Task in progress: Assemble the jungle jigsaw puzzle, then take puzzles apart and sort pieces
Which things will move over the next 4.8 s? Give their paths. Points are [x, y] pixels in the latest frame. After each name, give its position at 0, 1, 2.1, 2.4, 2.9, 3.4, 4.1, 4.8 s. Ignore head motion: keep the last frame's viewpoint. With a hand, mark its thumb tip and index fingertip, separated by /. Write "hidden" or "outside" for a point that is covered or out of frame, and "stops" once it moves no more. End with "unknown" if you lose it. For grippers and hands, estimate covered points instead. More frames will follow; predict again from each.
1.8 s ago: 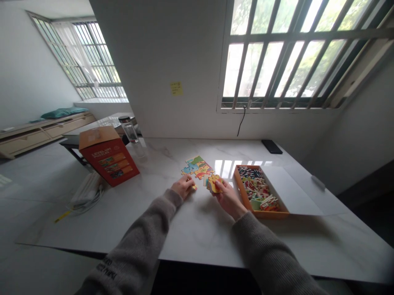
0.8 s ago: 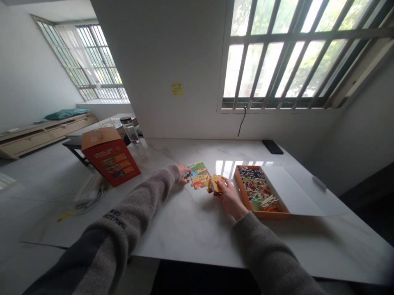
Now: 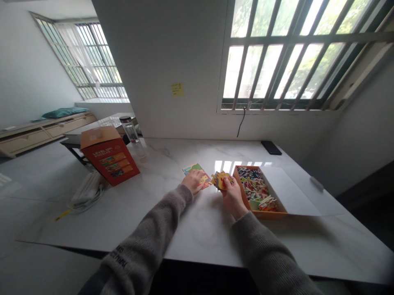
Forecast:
stack of colourful puzzle pieces: [220, 181] [213, 186] [216, 184] [216, 185] [214, 185] [219, 183] [212, 186] [214, 187]
partly assembled jungle puzzle: [198, 176] [197, 177] [201, 184] [201, 188] [203, 189] [203, 188] [204, 191] [206, 190]
left hand: [207, 182]/[207, 174] [203, 186]/[208, 184] [187, 193]/[193, 184] [189, 185]/[191, 187] [206, 189]/[204, 192] [198, 203]/[198, 184] [197, 187]/[198, 188] [195, 189]/[197, 187]
right hand: [224, 176]/[227, 175] [217, 180]/[214, 180] [219, 179]/[220, 178] [218, 179]/[219, 177] [218, 179]/[215, 181] [221, 178]/[222, 178] [216, 180]/[213, 180] [216, 180]/[219, 177]

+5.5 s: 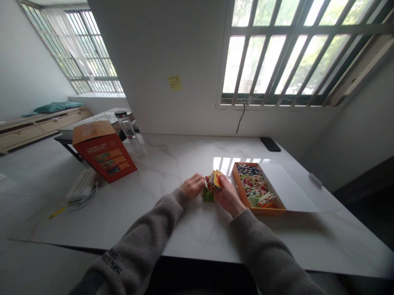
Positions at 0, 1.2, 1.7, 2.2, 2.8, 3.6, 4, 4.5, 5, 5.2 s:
orange puzzle box with hinged lid: [258, 188] [258, 188] [258, 188] [258, 188] [258, 188] [258, 188] [253, 190] [228, 198] stops
stack of colourful puzzle pieces: [214, 181] [220, 178] [217, 179] [218, 179] [219, 179] [273, 169] [258, 185] [230, 192] [224, 191] [224, 192]
partly assembled jungle puzzle: [207, 192] [208, 188] [208, 195] [209, 191] [203, 182] hidden hidden hidden hidden hidden
left hand: [203, 185]/[204, 189] [211, 192]/[211, 175] [207, 189]/[209, 177] [209, 182]/[203, 172] [201, 173]/[203, 175] [247, 203]/[251, 195] [241, 211]/[242, 208] [211, 211]/[210, 215] [223, 184]/[221, 179] [224, 189]/[223, 183]
right hand: [219, 174]/[217, 175] [225, 173]/[226, 172] [222, 175]/[223, 171] [222, 174]/[223, 171] [222, 175]/[225, 170] [269, 172]/[271, 161] [258, 190]/[257, 175] [233, 192]/[232, 174] [223, 197]/[220, 176] [226, 199]/[221, 176]

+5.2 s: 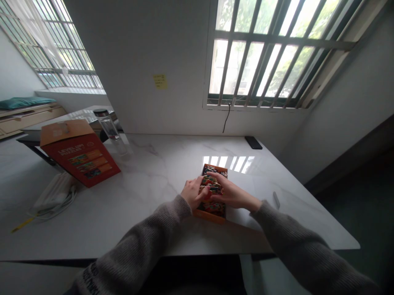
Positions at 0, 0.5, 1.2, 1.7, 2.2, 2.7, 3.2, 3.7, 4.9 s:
orange puzzle box with hinged lid: [212, 196] [213, 195] [214, 196] [209, 193] [204, 193] [206, 193] [200, 190] [201, 188] [194, 161]
stack of colourful puzzle pieces: [211, 188] [213, 194] [213, 195] [208, 196] [203, 197] [205, 197] hidden hidden hidden
left hand: [209, 186]/[209, 181] [207, 188]/[209, 175] [210, 195]/[208, 178] [204, 196]/[204, 180] [199, 189]/[202, 177] [190, 181]/[190, 175] [183, 172]/[188, 171] [189, 188]/[187, 177] [173, 176]/[178, 164]
right hand: [211, 195]/[207, 174] [219, 185]/[216, 171] [218, 187]/[215, 173] [213, 191]/[210, 176] [209, 195]/[203, 178] [236, 213]/[232, 216] [216, 216]/[210, 199] [210, 216]/[203, 198] [214, 176]/[210, 162]

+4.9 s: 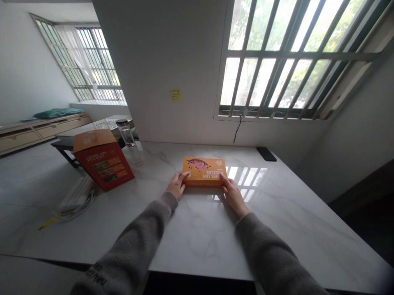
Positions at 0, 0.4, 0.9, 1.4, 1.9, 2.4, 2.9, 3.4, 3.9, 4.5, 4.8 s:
orange puzzle box with hinged lid: [204, 172] [206, 165] [205, 166] [205, 166] [205, 166] [205, 166] [206, 165] [206, 165] [206, 164] [204, 176] [204, 175]
left hand: [183, 185]/[188, 173] [189, 179]/[192, 164] [188, 195]/[191, 193] [189, 200]/[193, 197] [189, 200]/[193, 197] [187, 195]/[191, 192] [188, 172]/[187, 164] [188, 174]/[187, 165] [188, 174]/[187, 166] [182, 182]/[184, 177] [182, 181]/[184, 175]
right hand: [225, 188]/[221, 174] [224, 179]/[221, 167] [223, 191]/[220, 185] [219, 200]/[214, 195] [220, 199]/[215, 196] [220, 197]/[216, 193] [222, 177]/[226, 166] [221, 177]/[225, 165] [222, 177]/[225, 166] [226, 186]/[222, 181] [227, 187]/[223, 181]

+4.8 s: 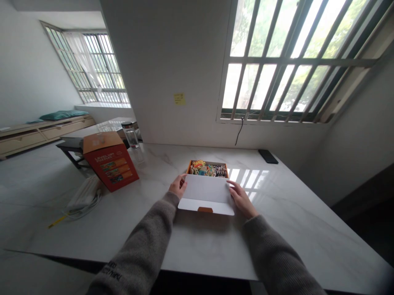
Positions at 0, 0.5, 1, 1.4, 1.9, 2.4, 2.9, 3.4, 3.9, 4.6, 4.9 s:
yellow, red and grey puzzle piece: hidden hidden hidden hidden [200, 180] [201, 179] [197, 189] [205, 220] stops
yellow and orange puzzle pieces: hidden hidden hidden hidden hidden hidden hidden hidden [200, 175] [202, 207] [199, 211]
bunch of multicoloured puzzle pieces: hidden hidden hidden hidden hidden hidden hidden [207, 177] [210, 177] [208, 177] [215, 182]
left hand: [186, 182]/[188, 176] [194, 195]/[196, 193] [218, 208]/[224, 200] [189, 185]/[193, 179] [193, 188]/[196, 187] [201, 181]/[199, 182] [193, 185]/[190, 191] [194, 190]/[194, 185] [204, 176]/[199, 172] [205, 203]/[204, 200] [201, 203]/[201, 197]
right hand: [230, 187]/[226, 182] [250, 193]/[245, 190] [228, 199]/[235, 186] [234, 190]/[236, 189] [230, 190]/[231, 178] [210, 197]/[205, 186] [212, 196]/[205, 185] [215, 185]/[208, 179] [213, 181]/[209, 178] [211, 180]/[209, 179] [218, 178]/[215, 175]

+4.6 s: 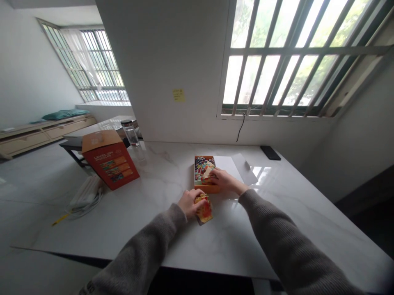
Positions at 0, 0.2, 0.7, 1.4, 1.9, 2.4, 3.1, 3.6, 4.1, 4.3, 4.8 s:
orange puzzle box with hinged lid: [206, 174] [206, 174] [207, 174] [213, 178] stops
bunch of multicoloured puzzle pieces: [209, 175] [215, 180] [217, 212] stops
blue and cream puzzle pieces: hidden hidden [210, 173] [219, 174] [213, 163] [194, 172] [201, 211] stops
left hand: [206, 200]/[205, 197] [201, 200]/[202, 194] [200, 189]/[202, 187] [222, 180]/[219, 166] [216, 171]/[216, 161] [195, 171]/[196, 165] [199, 201]/[203, 192] [214, 176]/[214, 169] [223, 190]/[221, 171] [220, 189]/[221, 174] [217, 192]/[222, 175]
right hand: [211, 177]/[209, 176] [219, 176]/[215, 173] [224, 186]/[223, 190] [233, 176]/[227, 183] [234, 176]/[229, 184] unknown

